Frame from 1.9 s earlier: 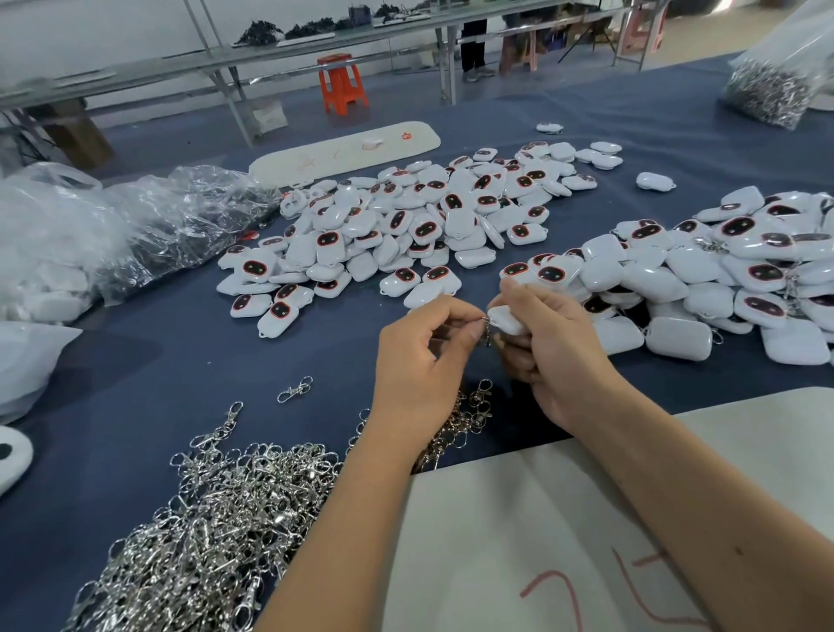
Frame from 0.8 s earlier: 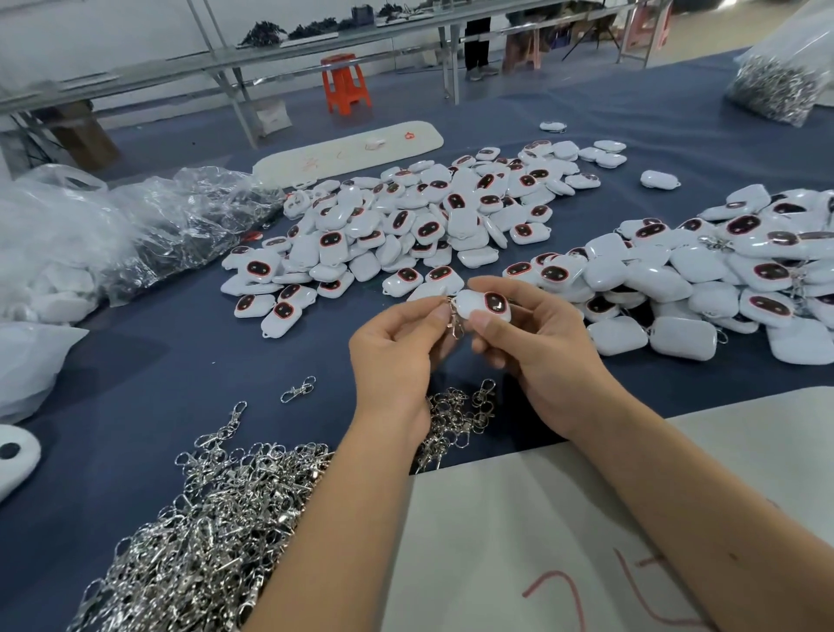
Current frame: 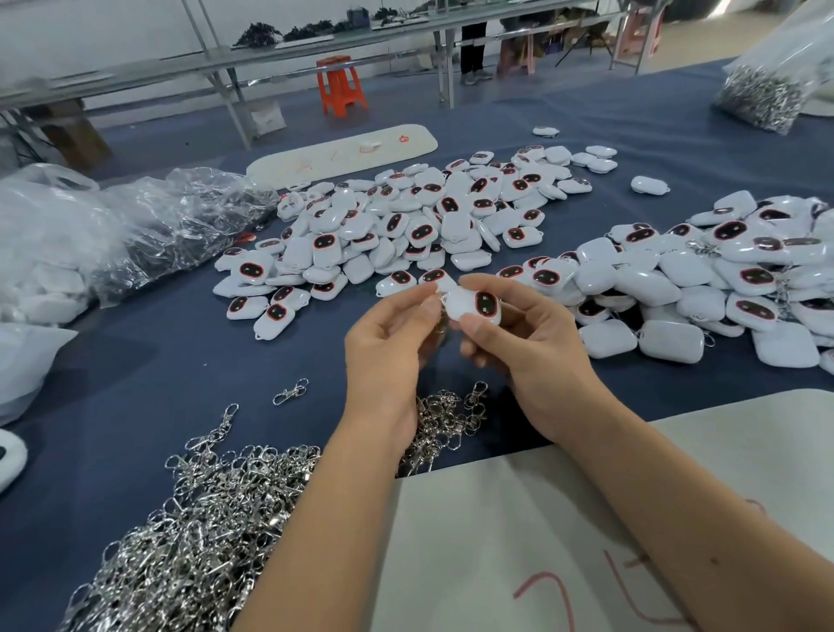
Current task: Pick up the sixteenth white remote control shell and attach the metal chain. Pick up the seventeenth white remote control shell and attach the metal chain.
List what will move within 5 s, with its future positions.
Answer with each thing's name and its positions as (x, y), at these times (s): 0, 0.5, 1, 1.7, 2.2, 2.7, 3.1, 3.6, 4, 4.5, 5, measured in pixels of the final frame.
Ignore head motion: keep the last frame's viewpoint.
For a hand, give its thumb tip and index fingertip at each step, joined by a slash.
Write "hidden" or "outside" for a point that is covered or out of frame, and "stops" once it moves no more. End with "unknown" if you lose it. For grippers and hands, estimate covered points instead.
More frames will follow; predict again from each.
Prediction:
white remote shell: (473, 305) (473, 312) (479, 305) (538, 277) (507, 275) stops
white remote shell: (420, 296) (420, 296) (420, 296) (420, 296) (408, 296) (495, 307) (512, 307) (493, 331) (504, 325) stops
metal chain clasp: (442, 309) (438, 322) (443, 309) (466, 304) (482, 300) (482, 300) (482, 300) hidden hidden hidden hidden
left hand: (435, 306)/(440, 295) (422, 316)/(434, 322) (438, 313)/(432, 306) (459, 346)/(440, 296) (417, 310)/(415, 291) (496, 406)/(463, 388) (443, 344)/(429, 356) (430, 306)/(434, 325) (438, 312)/(438, 325) (437, 309)/(437, 320) (438, 309)/(443, 314)
right hand: (461, 320)/(461, 287) (462, 321)/(461, 291) (469, 315)/(465, 285) (509, 297)/(554, 247) (502, 309)/(530, 256) (496, 293)/(497, 300) (497, 313)/(501, 295) (442, 329)/(450, 323) (460, 321)/(457, 322) (459, 320)/(461, 331) (458, 318)/(461, 328)

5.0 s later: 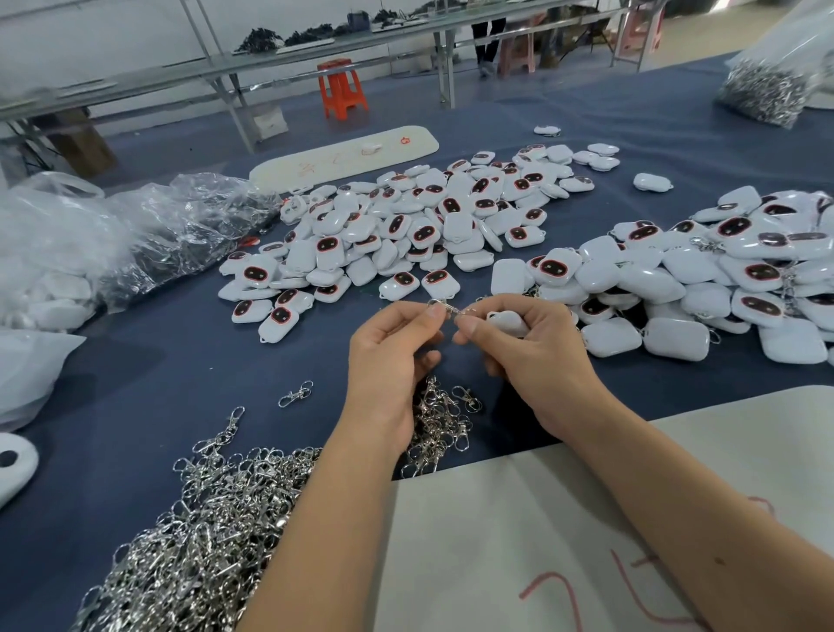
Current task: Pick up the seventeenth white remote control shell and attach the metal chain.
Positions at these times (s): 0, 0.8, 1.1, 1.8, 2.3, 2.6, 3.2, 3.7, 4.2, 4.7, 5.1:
metal chain clasp: (450, 310) (462, 336) (457, 326) (460, 336) (460, 328) (460, 338) (460, 339) (458, 345) (462, 341) stops
left hand: (441, 310)/(446, 315) (453, 332)/(461, 332) (450, 328)/(457, 329) (447, 319)/(461, 332) (455, 331)/(457, 331) (453, 335)/(458, 331) (450, 333)/(457, 333) (451, 340)/(456, 345) (447, 338)/(458, 340) (448, 329)/(456, 335) (454, 338)/(459, 346)
right hand: (461, 319)/(465, 329) (472, 320)/(472, 324) (467, 319)/(462, 318) (468, 323)/(462, 332) (464, 325)/(455, 332) (467, 323)/(465, 331) (470, 328)/(463, 329) (461, 332)/(453, 338) (476, 322)/(468, 327) (473, 316)/(466, 320) (485, 299)/(485, 284)

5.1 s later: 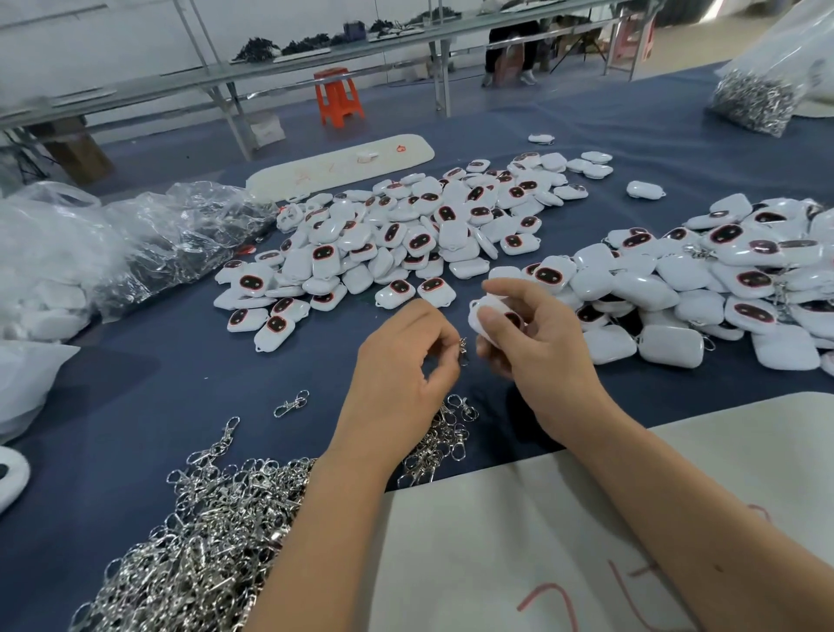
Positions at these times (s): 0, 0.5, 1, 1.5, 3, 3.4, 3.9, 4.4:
white remote shell: (494, 319) (503, 334) (500, 334) (496, 329) (498, 340) (505, 339) (496, 347) (496, 347)
metal chain clasp: (463, 348) (476, 368) (476, 368) (480, 342) (449, 332) (454, 330) (453, 343) (453, 344)
left hand: (450, 347)/(455, 354) (462, 362)/(465, 367) (459, 369)/(464, 371) (467, 343)/(475, 326) (443, 327)/(442, 325) (451, 336)/(452, 336) (443, 345)/(449, 350) (441, 344)/(451, 352)
right hand: (481, 307)/(480, 292) (485, 317)/(480, 333) (485, 325)/(480, 340) (493, 311)/(477, 321) (458, 331)/(454, 333) (464, 333)/(460, 336) (463, 338)/(459, 347) (467, 335)/(462, 346)

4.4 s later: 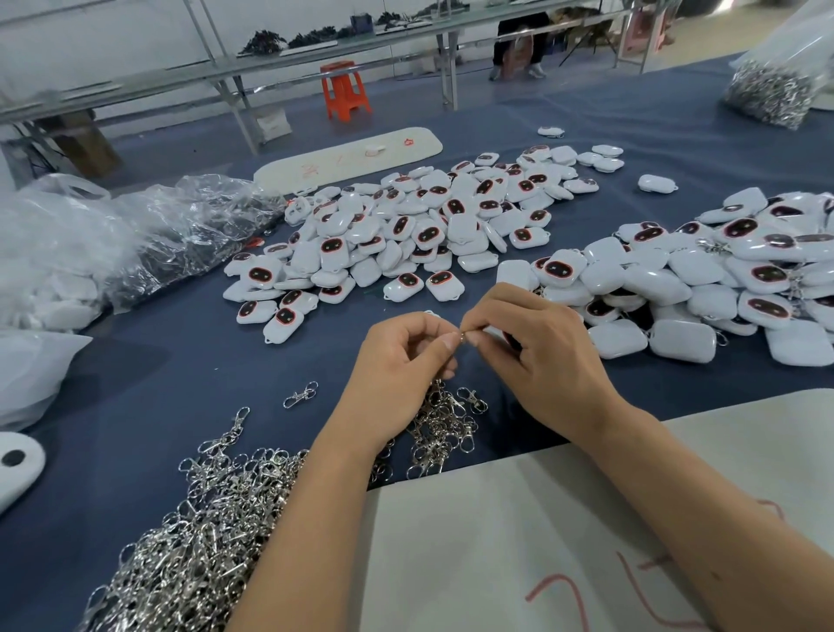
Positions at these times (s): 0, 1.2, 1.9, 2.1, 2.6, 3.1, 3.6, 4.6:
white remote shell: (506, 340) (520, 318) (509, 327) (507, 329) (505, 332) (504, 328) (505, 332) (490, 314)
metal chain clasp: (463, 336) (473, 341) (476, 353) (473, 357) (474, 355) (482, 339) (478, 362) (453, 344)
left hand: (450, 337)/(461, 345) (456, 326)/(465, 339) (447, 342)/(466, 347) (442, 352)/(469, 350) (447, 356)/(469, 347) (475, 335)/(484, 327) (459, 352)/(480, 358) (452, 327)/(454, 318)
right hand: (477, 328)/(472, 338) (501, 305)/(498, 306) (490, 318)/(489, 312) (492, 321)/(488, 315) (491, 328)/(486, 324) (494, 321)/(500, 312) (492, 328)/(488, 313) (471, 320)/(470, 296)

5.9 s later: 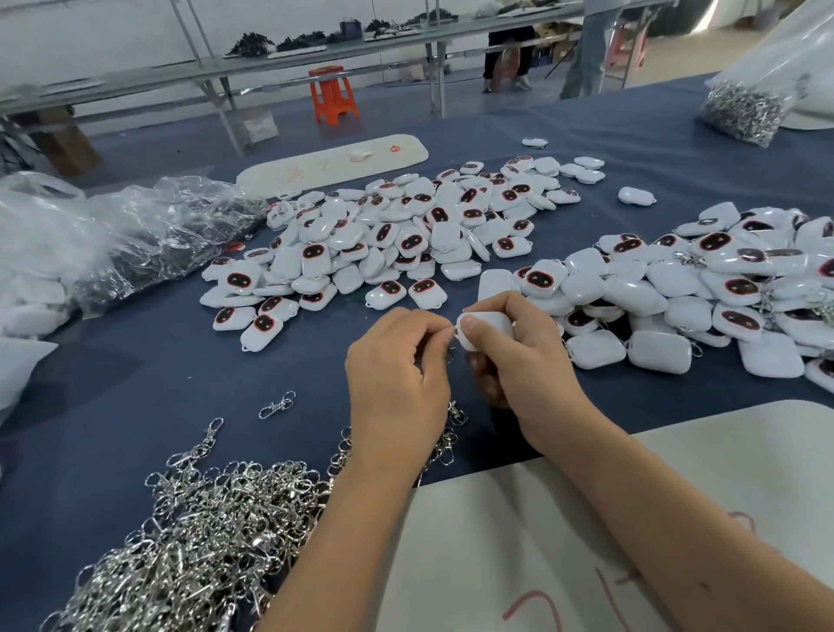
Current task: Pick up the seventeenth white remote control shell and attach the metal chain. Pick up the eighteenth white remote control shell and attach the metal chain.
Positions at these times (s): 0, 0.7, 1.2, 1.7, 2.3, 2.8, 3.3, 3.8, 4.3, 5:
white remote shell: (483, 328) (469, 333) (483, 326) (455, 340) (467, 328) (470, 329) (483, 327) (503, 305) (502, 298) (502, 298)
white remote shell: (397, 331) (397, 331) (397, 331) (397, 331) hidden hidden hidden (405, 351) (482, 334) (492, 352)
metal chain clasp: (452, 349) (445, 365) (453, 345) (436, 362) (453, 337) (445, 341) (455, 338) (477, 329) hidden hidden
left hand: (441, 329)/(450, 337) (439, 351)/(437, 362) (449, 347)/(447, 350) (434, 352)/(432, 360) (450, 342)/(450, 347) (449, 344)/(445, 352) (450, 345)/(453, 348) (418, 360)/(410, 338) (472, 375)/(446, 356) (434, 344)/(437, 345)
right hand: (464, 319)/(469, 323) (453, 328)/(455, 328) (468, 315)/(467, 316) (453, 333)/(441, 326) (471, 311)/(458, 324) (464, 320)/(456, 319) (474, 312)/(466, 317) (497, 311)/(501, 290) (485, 313)/(470, 316) (445, 337)/(438, 344)

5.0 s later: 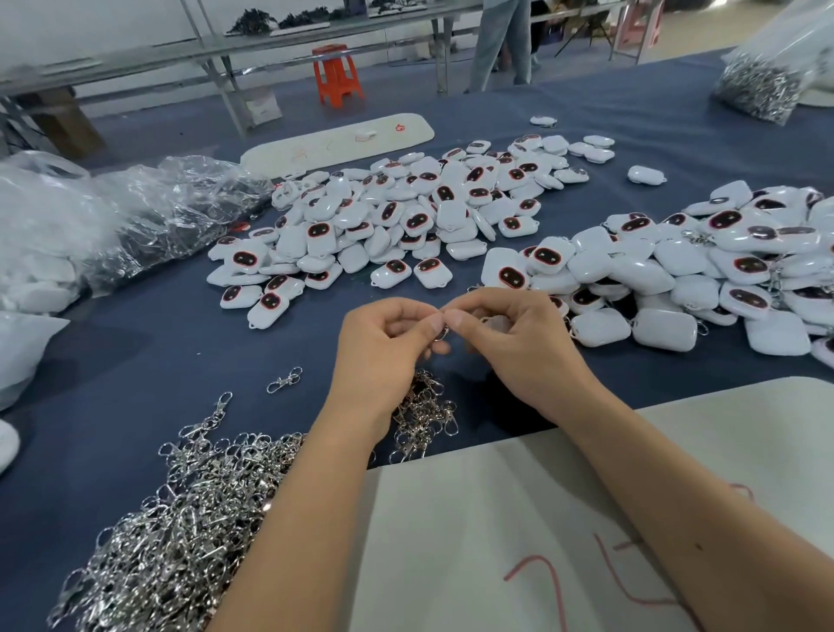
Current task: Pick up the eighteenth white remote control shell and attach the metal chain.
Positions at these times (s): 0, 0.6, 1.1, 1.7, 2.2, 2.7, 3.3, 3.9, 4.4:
white remote shell: (496, 324) (497, 326) (506, 319) (496, 324) (499, 339) (502, 351) (501, 325) (507, 320) (489, 312)
metal chain clasp: (442, 327) (445, 318) (448, 319) (452, 333) (452, 311) (454, 327) (449, 325) (455, 312) (453, 324)
right hand: (450, 313)/(443, 320) (448, 324)/(447, 322) (458, 313)/(459, 306) (459, 322)/(461, 285) (455, 307)/(454, 313) (459, 313)/(454, 320) (458, 318)/(453, 316) (461, 311)/(459, 317) (475, 311)/(483, 279)

